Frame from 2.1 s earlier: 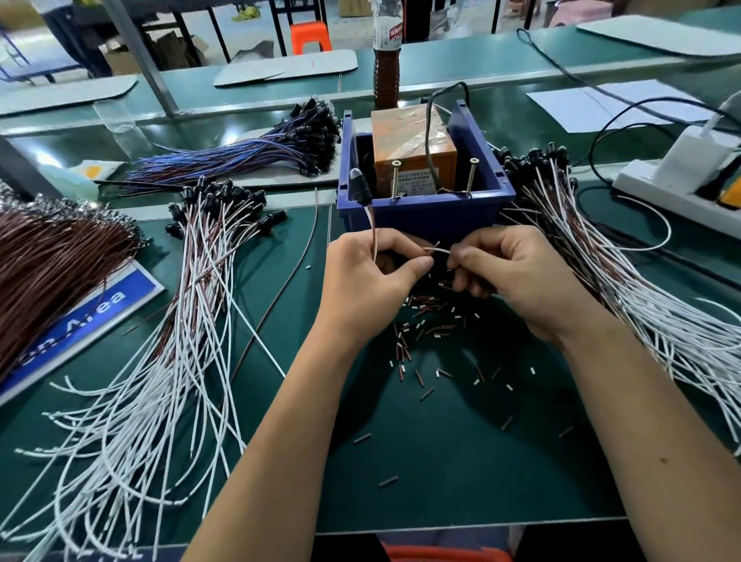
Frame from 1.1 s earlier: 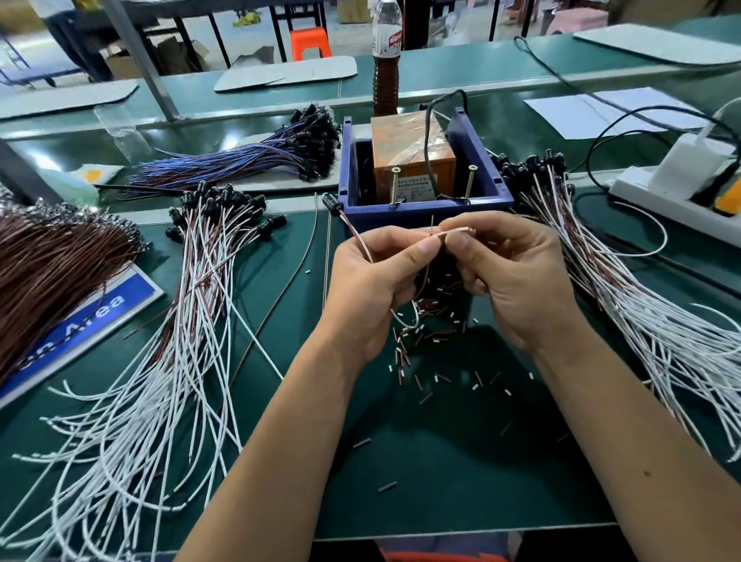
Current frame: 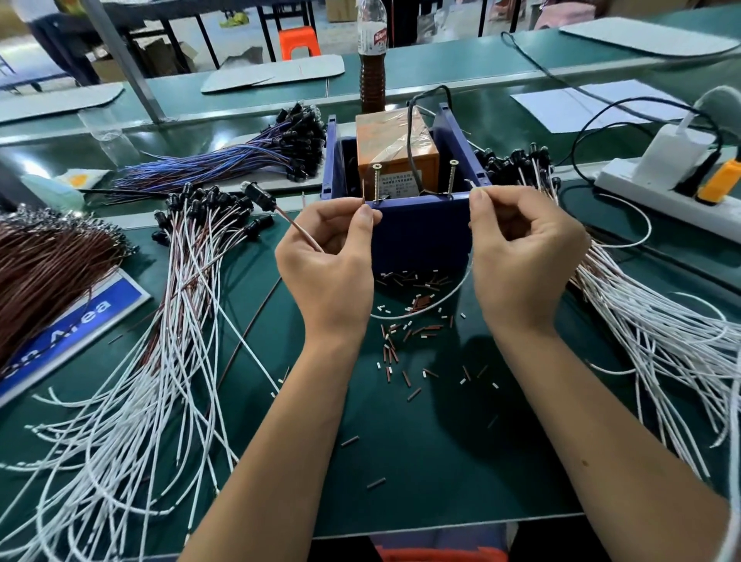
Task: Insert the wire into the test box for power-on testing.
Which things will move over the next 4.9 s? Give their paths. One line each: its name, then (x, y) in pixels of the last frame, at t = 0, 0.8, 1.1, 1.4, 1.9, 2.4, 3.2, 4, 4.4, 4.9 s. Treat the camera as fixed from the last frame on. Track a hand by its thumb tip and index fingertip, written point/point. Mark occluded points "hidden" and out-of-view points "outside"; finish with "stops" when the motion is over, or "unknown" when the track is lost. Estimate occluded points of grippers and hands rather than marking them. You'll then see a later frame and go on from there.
white and brown wire with indicator lamp: (376, 315) (393, 300) (393, 300) (394, 299) (397, 299) (397, 300) (580, 259) (681, 101) (583, 247) hidden
left hand: (364, 212)/(364, 212) (370, 203)/(373, 204) (370, 204)/(373, 205) (370, 204)/(375, 205) (368, 206)/(375, 207) (372, 206)/(376, 206) (566, 119)/(598, 144) (576, 64)/(607, 108) (556, 199)/(548, 201) (560, 194)/(549, 214)
right hand: (484, 188)/(475, 195) (471, 190)/(459, 187) (472, 192)/(458, 192) (471, 192)/(456, 192) (471, 193)/(457, 192) (469, 193)/(454, 192) (687, 157)/(676, 163) outside (622, 280)/(634, 311) (583, 277)/(627, 301)

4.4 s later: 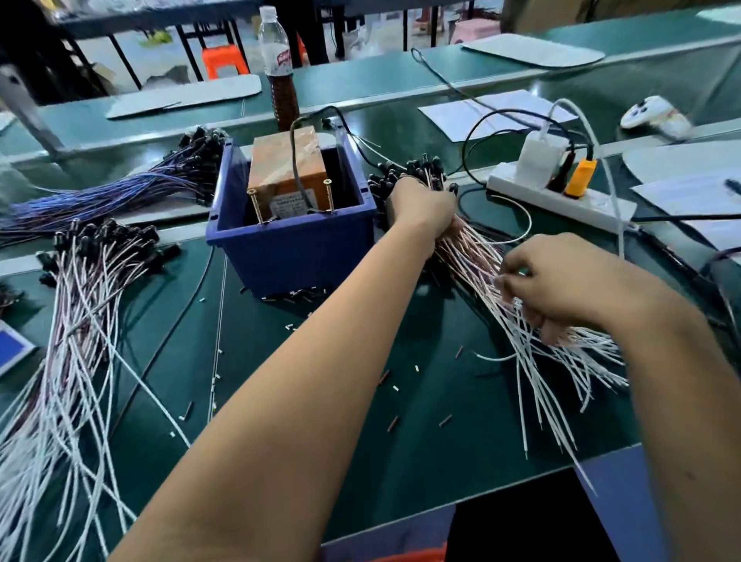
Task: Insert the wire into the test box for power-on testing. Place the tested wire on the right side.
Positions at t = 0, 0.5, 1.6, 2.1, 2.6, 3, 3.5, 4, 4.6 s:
white and brown wire with indicator lamp: hidden hidden hidden hidden (232, 216) (260, 291) (281, 334) (308, 344) (306, 336)
left hand: (447, 205)/(439, 207) (447, 200)/(441, 219) (119, 282)/(101, 283) unknown
right hand: (500, 274)/(510, 301) (471, 275)/(504, 293) (100, 368)/(141, 377) (46, 178)/(92, 162) (275, 196)/(269, 198) (325, 261)/(317, 267) (320, 272)/(318, 272) (325, 255)/(320, 261) (317, 269)/(318, 270)

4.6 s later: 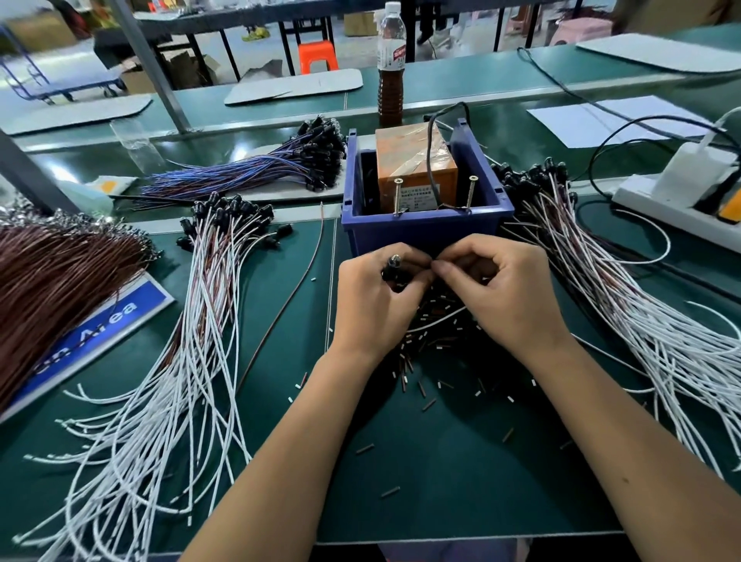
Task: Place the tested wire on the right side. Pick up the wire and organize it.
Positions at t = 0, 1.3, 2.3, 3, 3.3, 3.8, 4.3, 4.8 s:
white and brown wire with indicator lamp: (417, 329) (404, 330) (407, 329) (407, 381) (407, 381) (397, 346) (406, 429) (414, 444)
left hand: (425, 274)/(429, 266) (423, 254)/(409, 255) (421, 277)/(423, 266) (442, 307)/(446, 304) (436, 303)/(441, 301) (399, 270)/(408, 265) (443, 299)/(441, 302) (439, 288)/(443, 301)
right hand: (438, 264)/(439, 266) (434, 266)/(430, 269) (430, 270)/(433, 269) (443, 259)/(446, 263) (445, 252)/(449, 268) (502, 218)/(493, 236) (452, 277)/(454, 287) (458, 264)/(452, 270)

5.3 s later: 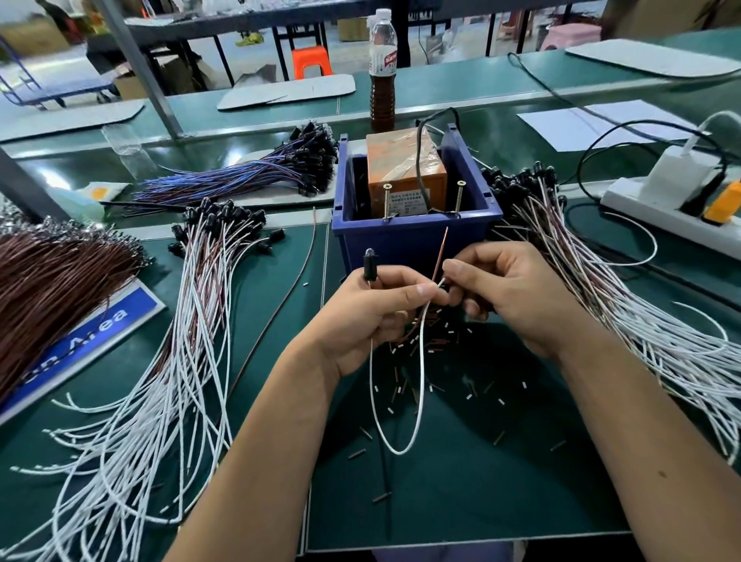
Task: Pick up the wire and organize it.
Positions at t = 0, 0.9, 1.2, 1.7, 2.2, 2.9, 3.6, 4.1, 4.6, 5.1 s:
white and brown wire with indicator lamp: (399, 452) (430, 390) (430, 377) (424, 373) (424, 377) (423, 377) (425, 376) (427, 376) (426, 376) (439, 361)
left hand: (428, 295)/(436, 302) (409, 247)/(415, 253) (391, 240)/(383, 229) (368, 240)/(359, 221) (362, 238)/(371, 223) (368, 236)/(376, 217) (373, 234)/(377, 218) (374, 234)/(378, 216) (372, 236)/(376, 220) (390, 222)/(404, 210)
right hand: (444, 264)/(442, 280) (446, 254)/(445, 273) (469, 243)/(479, 207) (477, 239)/(474, 214) (475, 247)/(467, 215) (473, 246)/(467, 211) (477, 247)/(468, 209) (478, 246)/(468, 210) (478, 247)/(467, 209) (498, 236)/(497, 198)

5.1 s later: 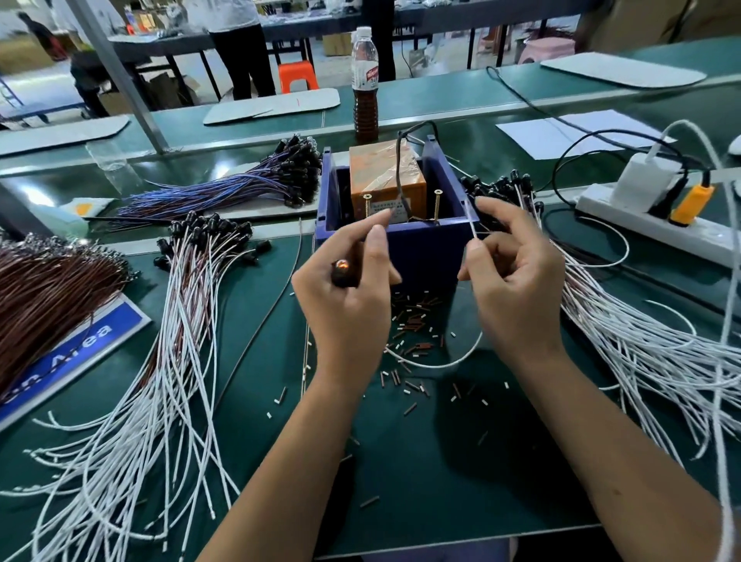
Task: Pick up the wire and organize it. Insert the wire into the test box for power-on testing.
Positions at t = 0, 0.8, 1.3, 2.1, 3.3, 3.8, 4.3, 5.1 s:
white and brown wire with indicator lamp: (424, 365) (608, 182) (581, 217) hidden hidden hidden hidden hidden
white and brown wire with indicator lamp: hidden hidden hidden hidden hidden (214, 133) (359, 244) (383, 312)
left hand: (371, 231)/(385, 219) (531, 60)/(599, 71) (535, 114)/(539, 163) (551, 211)/(543, 204) (214, 228)/(213, 231) unknown
right hand: (477, 242)/(474, 206) (616, 211)/(602, 245) (628, 249)/(643, 292) (574, 273)/(592, 278) (245, 324)/(252, 332) (238, 150)/(228, 165) (413, 240)/(416, 250) (412, 285)/(411, 288)

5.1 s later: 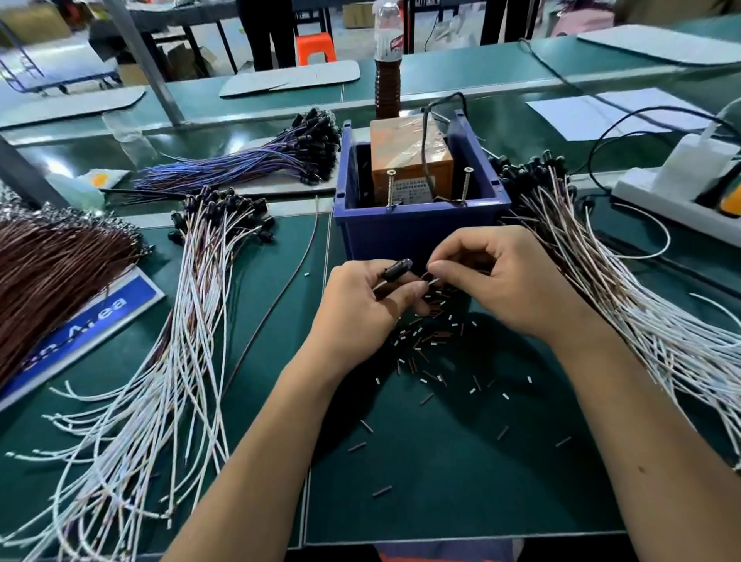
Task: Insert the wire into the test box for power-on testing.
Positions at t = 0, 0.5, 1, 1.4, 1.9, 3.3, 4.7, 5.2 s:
white and brown wire with indicator lamp: (399, 295) (376, 336) (363, 367) (367, 376) (364, 397) (392, 404) (397, 315) (414, 318)
left hand: (420, 287)/(421, 305) (404, 280)/(404, 295) (425, 276)/(425, 290) (412, 283)/(412, 298) (415, 286)/(419, 296) (417, 286)/(421, 296) (390, 206)/(382, 207) (382, 217)/(389, 218)
right hand: (431, 269)/(430, 272) (456, 238)/(461, 251) (435, 288)/(438, 291) (457, 263)/(459, 268) (453, 264)/(454, 270) (436, 265)/(435, 277) (480, 206)/(479, 205) (483, 197)/(473, 200)

